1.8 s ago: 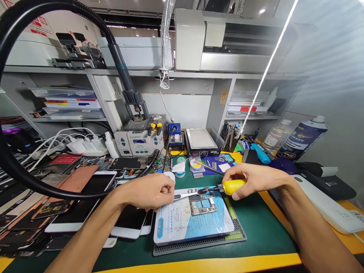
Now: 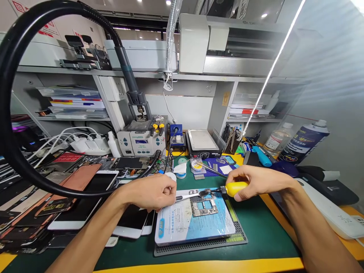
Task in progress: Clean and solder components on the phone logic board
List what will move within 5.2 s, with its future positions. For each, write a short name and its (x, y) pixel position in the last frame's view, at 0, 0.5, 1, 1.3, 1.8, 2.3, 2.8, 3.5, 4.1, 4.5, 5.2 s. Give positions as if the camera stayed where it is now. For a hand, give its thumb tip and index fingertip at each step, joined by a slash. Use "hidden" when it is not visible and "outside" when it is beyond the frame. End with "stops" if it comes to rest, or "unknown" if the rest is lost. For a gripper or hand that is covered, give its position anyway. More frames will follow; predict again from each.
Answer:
yellow squeeze bottle with needle tip: (235, 189) (233, 188) (236, 189) (233, 189) (236, 188) (230, 189) (235, 188) (235, 188) (237, 189) (239, 168) (245, 156)
white toothbrush with dark bristles: (183, 197) (183, 197) (183, 197) (183, 197) (183, 197) (183, 197) (183, 197) (183, 197) (183, 197) (183, 196) (188, 182)
left hand: (169, 203)/(168, 205) (169, 203)/(167, 205) (169, 203)/(167, 205) (169, 203)/(167, 205) (170, 203)/(167, 205) (169, 203)/(168, 204) (169, 204)/(167, 205) (169, 205)/(168, 205) (170, 204)/(168, 205) (170, 203)/(168, 202) (180, 188)/(172, 186)
right hand: (236, 203)/(231, 194) (233, 201)/(230, 193) (236, 203)/(232, 193) (232, 203)/(229, 193) (236, 201)/(233, 192) (231, 203)/(227, 193) (235, 202)/(232, 193) (234, 202)/(230, 192) (238, 201)/(234, 192) (234, 175)/(235, 172) (241, 153)/(244, 151)

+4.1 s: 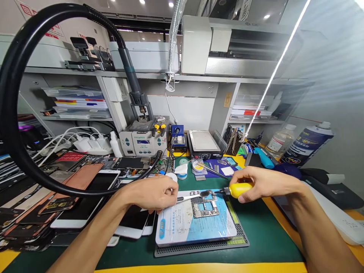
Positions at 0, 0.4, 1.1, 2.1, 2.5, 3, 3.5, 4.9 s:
yellow squeeze bottle with needle tip: (239, 190) (240, 170) (246, 157) (242, 156) stops
white toothbrush with dark bristles: (184, 198) (184, 197) (189, 183) (192, 183) (191, 171) (201, 179) (218, 190) (217, 196)
left hand: (171, 205)/(169, 206) (171, 204)/(169, 203) (181, 189)/(173, 186) (184, 189)/(178, 187) (187, 180)/(179, 179) (207, 193)/(195, 195) (198, 206)/(190, 195) (201, 220)/(195, 199)
right hand: (240, 203)/(236, 194) (236, 177)/(236, 174) (243, 154)/(245, 152) (242, 152)/(245, 149) (235, 146)/(234, 148) (201, 174)/(207, 189) (221, 193)/(224, 196) (219, 197)/(226, 196)

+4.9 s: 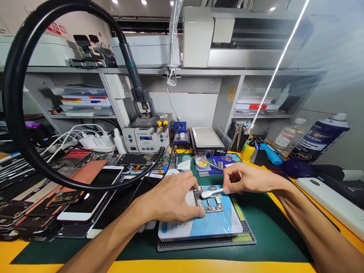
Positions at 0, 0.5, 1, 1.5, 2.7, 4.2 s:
white toothbrush with dark bristles: (221, 191) (224, 189) (222, 181) (220, 188) (218, 186) (218, 189)
right hand: (223, 192)/(230, 191) (225, 192)/(232, 191) (225, 183)/(232, 184) (223, 191)/(231, 190) (221, 189)/(227, 191) (223, 190)/(230, 192)

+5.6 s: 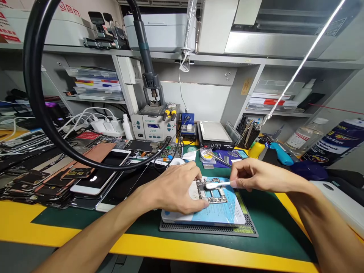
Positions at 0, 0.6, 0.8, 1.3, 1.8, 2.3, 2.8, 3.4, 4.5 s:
white toothbrush with dark bristles: (226, 184) (222, 180) (228, 181) (225, 180) (229, 183) (227, 180) (233, 173) (230, 174) (229, 182)
right hand: (231, 185)/(236, 188) (229, 183)/(233, 185) (229, 181)/(236, 184) (229, 183)/(234, 185) (231, 184)/(237, 185) (229, 182)/(235, 183) (238, 175)/(242, 178) (234, 178)/(241, 181) (235, 184)/(236, 187)

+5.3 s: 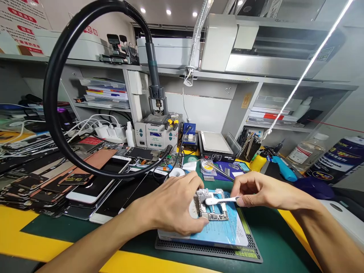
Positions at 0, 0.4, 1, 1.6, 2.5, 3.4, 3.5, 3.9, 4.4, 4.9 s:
white toothbrush with dark bristles: (229, 199) (227, 198) (226, 200) (228, 198) (227, 194) (223, 194) (223, 195) (224, 196) (225, 197) (225, 200)
right hand: (234, 203)/(239, 203) (233, 203)/(237, 203) (230, 204)/(235, 203) (232, 201)/(235, 202) (230, 197)/(233, 200) (225, 198)/(228, 200) (225, 198)/(228, 200) (226, 200)/(230, 202) (227, 201)/(231, 204) (228, 202)/(232, 205)

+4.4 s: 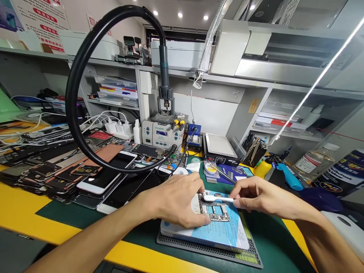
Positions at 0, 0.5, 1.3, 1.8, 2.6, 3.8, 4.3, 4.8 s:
white toothbrush with dark bristles: (227, 199) (228, 202) (234, 202) (236, 201) (236, 199) (231, 196) (227, 195) (225, 195)
right hand: (230, 203)/(233, 207) (231, 205)/(234, 208) (237, 207)/(241, 208) (239, 205)/(242, 207) (239, 202)/(241, 206) (235, 197)/(236, 202) (230, 198)/(231, 202) (227, 196)/(226, 199)

